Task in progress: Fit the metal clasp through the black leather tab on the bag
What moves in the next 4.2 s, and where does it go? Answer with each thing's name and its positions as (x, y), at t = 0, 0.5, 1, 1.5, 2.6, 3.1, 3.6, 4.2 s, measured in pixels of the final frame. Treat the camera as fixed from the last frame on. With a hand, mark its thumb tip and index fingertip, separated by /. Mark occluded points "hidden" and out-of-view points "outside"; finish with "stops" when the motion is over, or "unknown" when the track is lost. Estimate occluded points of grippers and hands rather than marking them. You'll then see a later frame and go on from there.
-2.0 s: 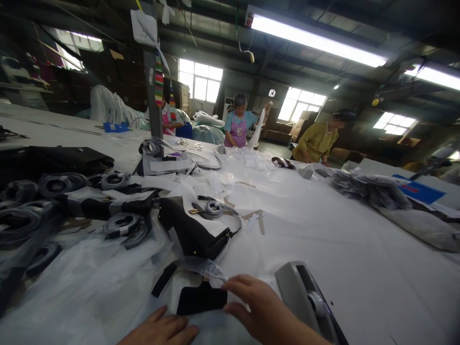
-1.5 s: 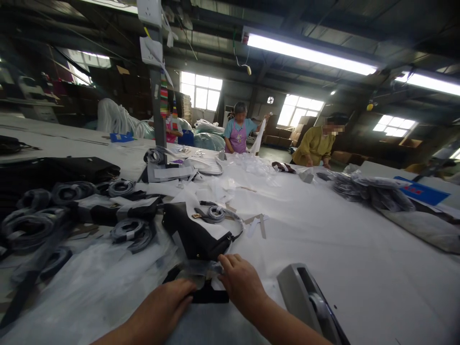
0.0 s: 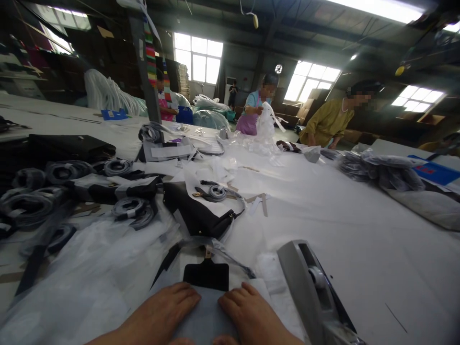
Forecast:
black handbag with metal clasp and white protective sheet: (206, 311) (206, 315) (206, 300) (197, 326) (201, 321) (203, 321) (206, 302) (197, 307)
left hand: outside/(201, 307) outside/(184, 327) outside/(178, 306) outside/(170, 326) outside/(199, 313) outside/(192, 310) (192, 321)/(194, 304) (214, 264)/(209, 259)
right hand: outside/(219, 312) outside/(222, 316) outside/(237, 299) outside/(231, 314) outside/(211, 307) outside/(213, 312) (224, 327)/(216, 310) (226, 328)/(212, 307)

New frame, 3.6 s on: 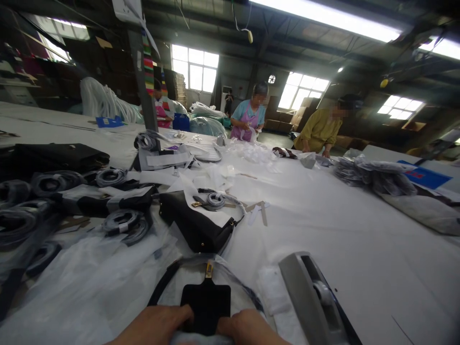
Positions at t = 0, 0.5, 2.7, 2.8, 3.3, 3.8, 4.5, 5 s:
black handbag with metal clasp and white protective sheet: (206, 326) (196, 333) outside outside outside outside outside outside
left hand: outside/(192, 330) (214, 283)/(208, 276) outside outside outside outside outside outside
right hand: outside/(216, 334) outside/(212, 332) outside outside outside outside outside outside

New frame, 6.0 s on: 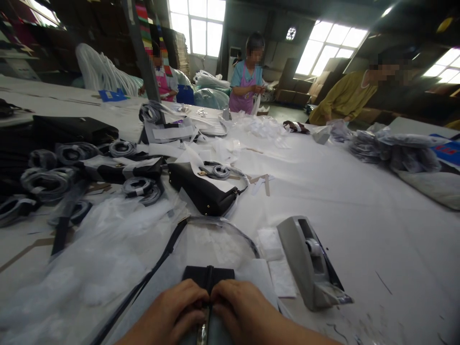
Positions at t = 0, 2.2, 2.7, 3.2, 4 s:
black handbag with metal clasp and white protective sheet: (208, 307) (199, 309) (194, 325) (197, 327) (200, 324)
right hand: (220, 311)/(213, 310) (213, 322)/(201, 300) (215, 327)/(197, 306) (214, 333)/(197, 323) outside

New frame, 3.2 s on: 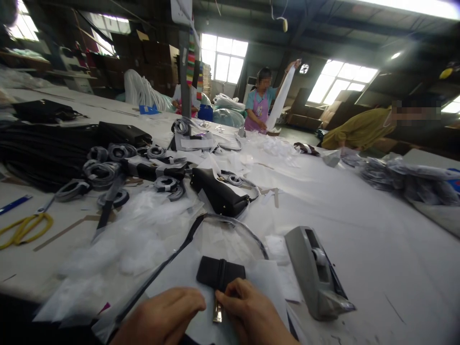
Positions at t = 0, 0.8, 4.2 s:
black handbag with metal clasp and white protective sheet: (212, 302) (215, 300) (215, 282)
left hand: (200, 308)/(211, 311) (212, 325)/(219, 320) unknown
right hand: (226, 309)/(212, 299) (213, 320)/(218, 324) (256, 309)/(242, 292)

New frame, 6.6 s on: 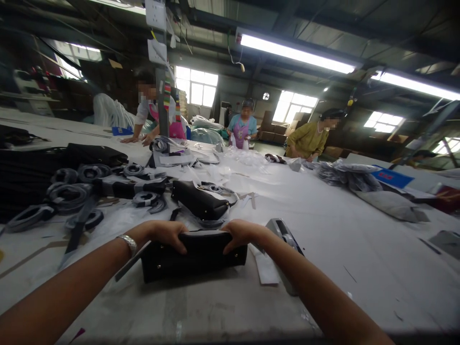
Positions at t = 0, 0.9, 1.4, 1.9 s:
black handbag with metal clasp and white protective sheet: (198, 254) (198, 254) (197, 242) (199, 251)
left hand: (182, 255)/(187, 251) (177, 279)/(198, 267) unknown
right hand: (227, 256)/(222, 243) (213, 255)/(212, 255) (204, 251)/(205, 230) (207, 260)/(206, 235)

